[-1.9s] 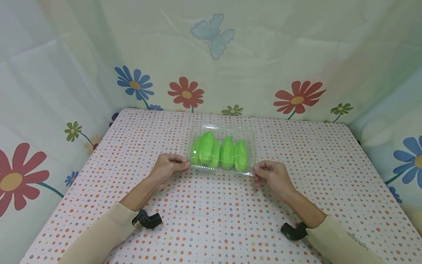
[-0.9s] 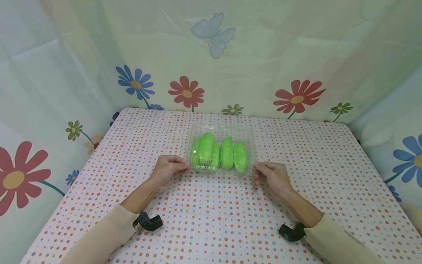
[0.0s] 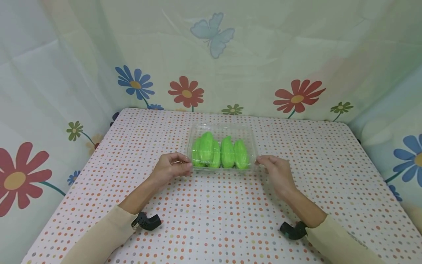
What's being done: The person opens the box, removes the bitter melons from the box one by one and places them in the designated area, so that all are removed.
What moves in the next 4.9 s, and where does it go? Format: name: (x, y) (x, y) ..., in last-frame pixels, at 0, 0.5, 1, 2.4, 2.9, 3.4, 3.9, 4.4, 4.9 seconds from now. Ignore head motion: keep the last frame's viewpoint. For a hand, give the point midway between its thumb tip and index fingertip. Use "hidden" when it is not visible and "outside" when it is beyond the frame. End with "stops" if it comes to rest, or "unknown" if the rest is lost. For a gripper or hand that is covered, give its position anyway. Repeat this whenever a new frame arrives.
left hand: (200, 165) (199, 165) (199, 165) (199, 168) (199, 173) (198, 174) (197, 178) (197, 181) (197, 182)
right hand: (266, 160) (270, 153) (271, 146) (269, 110) (267, 105) (263, 114) (262, 121) (261, 128) (261, 131)

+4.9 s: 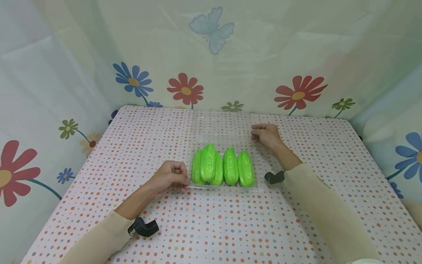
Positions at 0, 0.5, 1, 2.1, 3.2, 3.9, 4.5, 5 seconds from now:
left hand: (197, 181) (196, 182) (195, 182) (196, 182) (202, 140) (210, 141) (200, 138) (201, 137)
right hand: (261, 129) (261, 130) (261, 130) (263, 129) (265, 126) (250, 134) (234, 140) (220, 150)

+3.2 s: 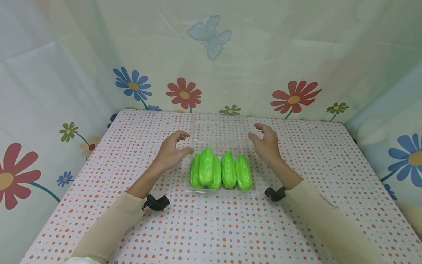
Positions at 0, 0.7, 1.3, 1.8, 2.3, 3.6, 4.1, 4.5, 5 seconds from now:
green bitter melon: (206, 166) (206, 166) (206, 166) (206, 166) (206, 166) (207, 166) (209, 166) (213, 166) (220, 164)
right hand: (261, 129) (247, 137) (232, 142) (217, 152) (215, 153) (215, 154) (217, 153) (221, 152) (228, 152)

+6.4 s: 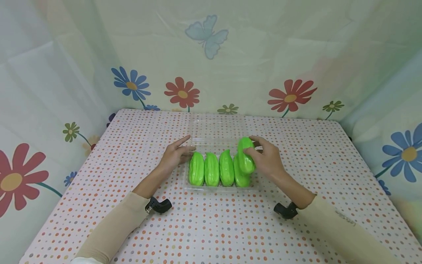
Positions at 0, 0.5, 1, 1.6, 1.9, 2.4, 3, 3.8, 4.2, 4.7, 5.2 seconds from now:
green bitter melon: (246, 155) (252, 151) (260, 149) (262, 152) (262, 154) (260, 157) stops
right hand: (257, 142) (264, 138) (273, 136) (274, 140) (273, 142) (270, 146) (268, 148) (268, 147) (270, 147) (272, 144) (271, 142)

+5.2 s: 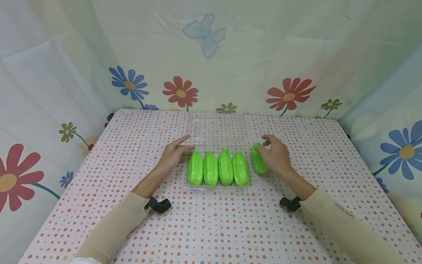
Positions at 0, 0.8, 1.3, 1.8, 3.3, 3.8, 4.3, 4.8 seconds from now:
right hand: (270, 141) (259, 141) (252, 144) (243, 146) (244, 161) (237, 162) (231, 163) (231, 163)

